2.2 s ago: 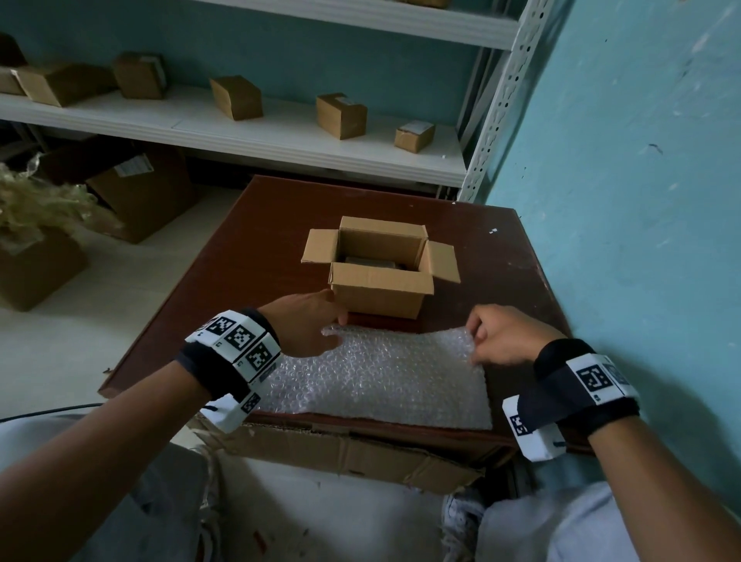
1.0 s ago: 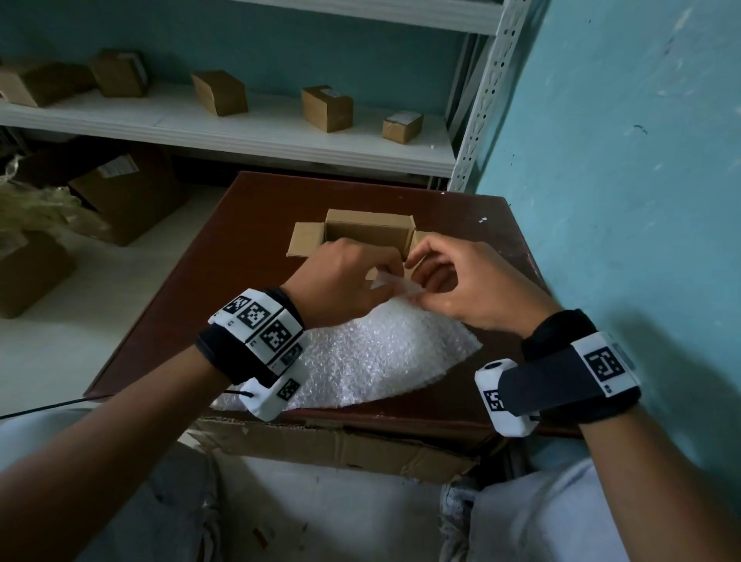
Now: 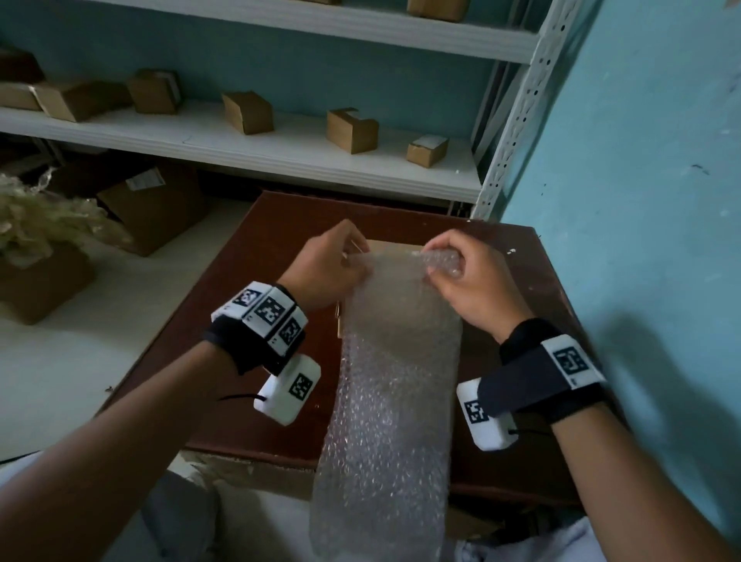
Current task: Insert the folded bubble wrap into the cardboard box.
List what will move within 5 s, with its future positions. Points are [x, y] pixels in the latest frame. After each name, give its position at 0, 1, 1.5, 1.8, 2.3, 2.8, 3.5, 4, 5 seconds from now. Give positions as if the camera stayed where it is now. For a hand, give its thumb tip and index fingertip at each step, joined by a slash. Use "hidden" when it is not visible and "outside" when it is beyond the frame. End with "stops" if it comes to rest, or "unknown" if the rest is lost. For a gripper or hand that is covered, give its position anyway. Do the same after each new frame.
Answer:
clear bubble wrap sheet: [391, 400] [384, 410] [376, 407] [381, 399] [420, 399] [403, 379] [395, 387] [389, 402] [388, 409]
left hand: [370, 262]/[368, 249] [391, 289]/[385, 306] [378, 282]/[385, 295] [351, 299]/[382, 292] [358, 334]/[389, 296] [358, 298]/[377, 297] [376, 296]/[399, 298] [387, 326]/[381, 319] [387, 336]/[386, 312]
right hand: [427, 268]/[424, 255] [394, 290]/[404, 307] [385, 286]/[398, 318] [447, 309]/[414, 296] [424, 325]/[406, 290] [417, 318]/[408, 315] [381, 322]/[385, 311] [377, 336]/[387, 326] [379, 325]/[393, 310]

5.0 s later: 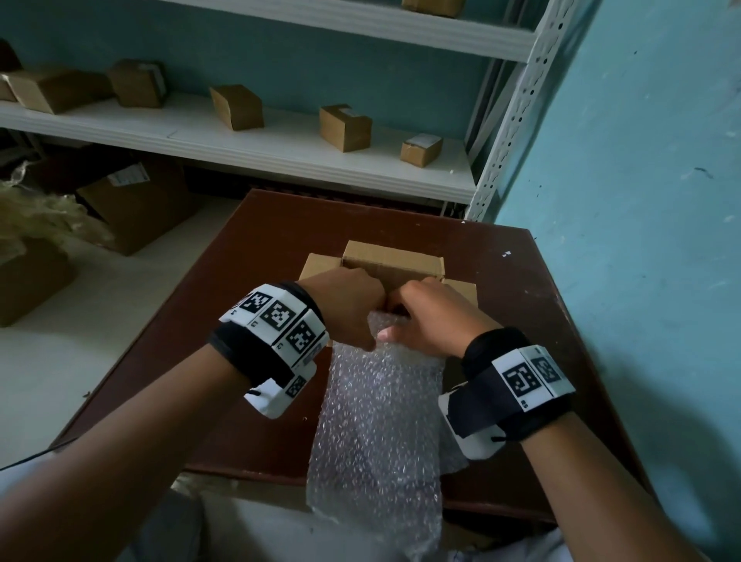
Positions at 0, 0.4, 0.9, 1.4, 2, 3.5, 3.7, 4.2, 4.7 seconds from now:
clear bubble wrap sheet: [380, 423] [378, 425] [380, 430] [390, 414] [399, 403] [396, 391] [394, 396] stops
left hand: [380, 345]/[379, 319] [374, 336]/[369, 330] [385, 351]/[375, 339] [375, 316]/[383, 308] [340, 305]/[366, 303] [377, 322]/[393, 309] [374, 344]/[392, 316] [380, 350]/[377, 331] [380, 352]/[384, 330]
right hand: [371, 333]/[386, 317] [374, 334]/[392, 337] [376, 358]/[384, 342] [418, 305]/[401, 290] [431, 319]/[414, 307] [372, 331]/[387, 335] [366, 339]/[384, 333] [371, 347]/[382, 332] [373, 349]/[382, 335]

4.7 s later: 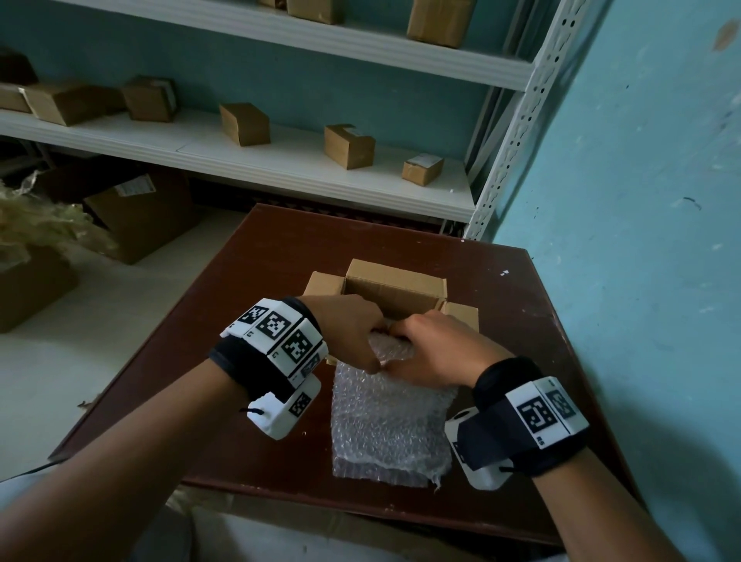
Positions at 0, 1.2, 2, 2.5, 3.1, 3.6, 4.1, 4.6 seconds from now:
clear bubble wrap sheet: [390, 415] [385, 416] [390, 402] [383, 409] [389, 393] [405, 367] [403, 272] [407, 262]
left hand: [380, 368]/[384, 346] [372, 388]/[383, 344] [370, 384]/[359, 355] [371, 386]/[374, 353] [324, 363]/[368, 328] [354, 339]/[376, 316] [374, 267]/[350, 252] [384, 314]/[397, 300]
right hand: [374, 366]/[382, 351] [372, 387]/[394, 363] [388, 381]/[397, 356] [376, 385]/[388, 359] [456, 369]/[424, 338] [428, 356]/[416, 326] [434, 270]/[455, 276] [394, 325]/[389, 310]

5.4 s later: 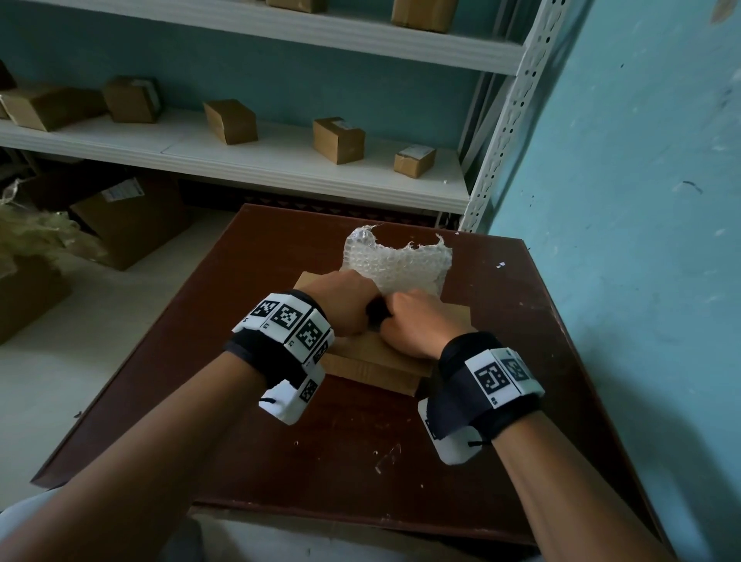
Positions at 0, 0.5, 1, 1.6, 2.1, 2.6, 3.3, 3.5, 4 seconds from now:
clear bubble wrap sheet: [397, 269] [398, 267] [396, 271] [398, 279] [391, 282] [381, 275] [384, 283] [385, 285] [373, 308]
left hand: [369, 312]/[368, 312] [374, 309]/[362, 319] [375, 311]/[369, 313] [370, 313]/[369, 314] [389, 323]/[381, 315] [370, 311]/[375, 303] [376, 304]/[366, 307] [373, 319]/[372, 319] [360, 333]/[376, 268]
right hand: [387, 317]/[388, 329] [380, 314]/[388, 327] [393, 325]/[396, 337] [389, 316]/[394, 332] [383, 320]/[387, 333] [380, 306]/[383, 312] [383, 317]/[392, 325] [383, 323]/[384, 326] [425, 333]/[368, 333]

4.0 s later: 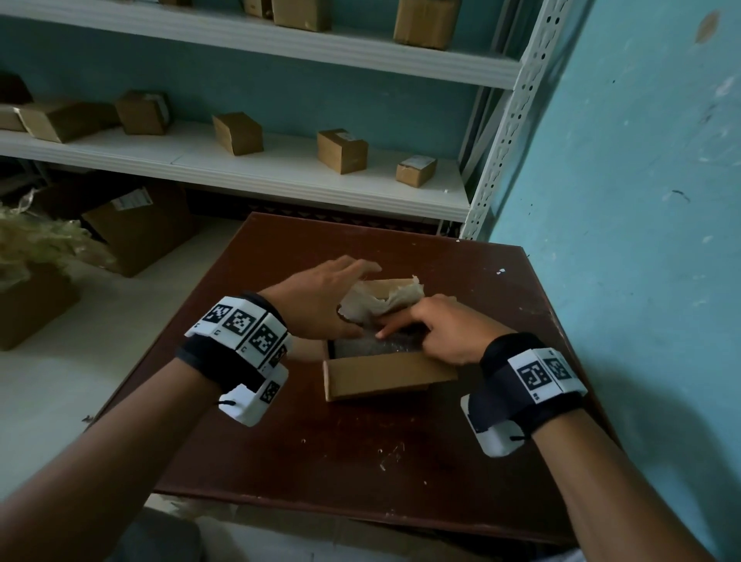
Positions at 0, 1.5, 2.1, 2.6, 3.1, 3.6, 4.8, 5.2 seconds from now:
clear bubble wrap sheet: [377, 311] [411, 348] [396, 358] [392, 343] [398, 346] [395, 342] stops
small open cardboard box: [382, 350] [394, 355] [391, 348] [389, 331] stops
left hand: [365, 335]/[380, 273] [404, 338]/[383, 349] [402, 363]/[363, 367] [409, 363]/[391, 337] [386, 398]/[388, 351] [382, 384]/[383, 350] [380, 363]/[382, 356] [386, 352]/[394, 339]
right hand: [428, 335]/[373, 335] [426, 312]/[401, 317] [384, 350]/[392, 363] [397, 331]/[387, 323] [396, 395]/[392, 339] [388, 392]/[395, 345] [403, 352]/[393, 336] [404, 353]/[404, 346]

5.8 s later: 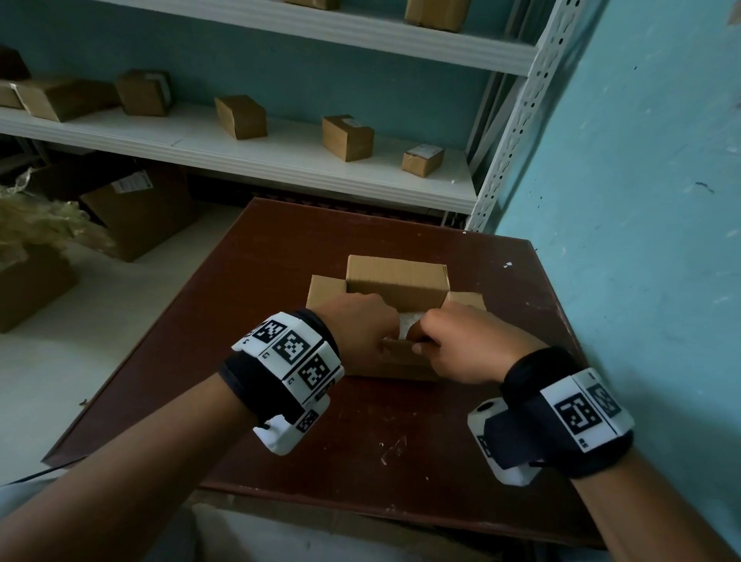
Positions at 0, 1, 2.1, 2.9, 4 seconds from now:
right hand: [411, 342]/[422, 356] [403, 345]/[407, 346] [405, 355]/[421, 354] [408, 356]/[413, 342] [401, 358]/[400, 351]

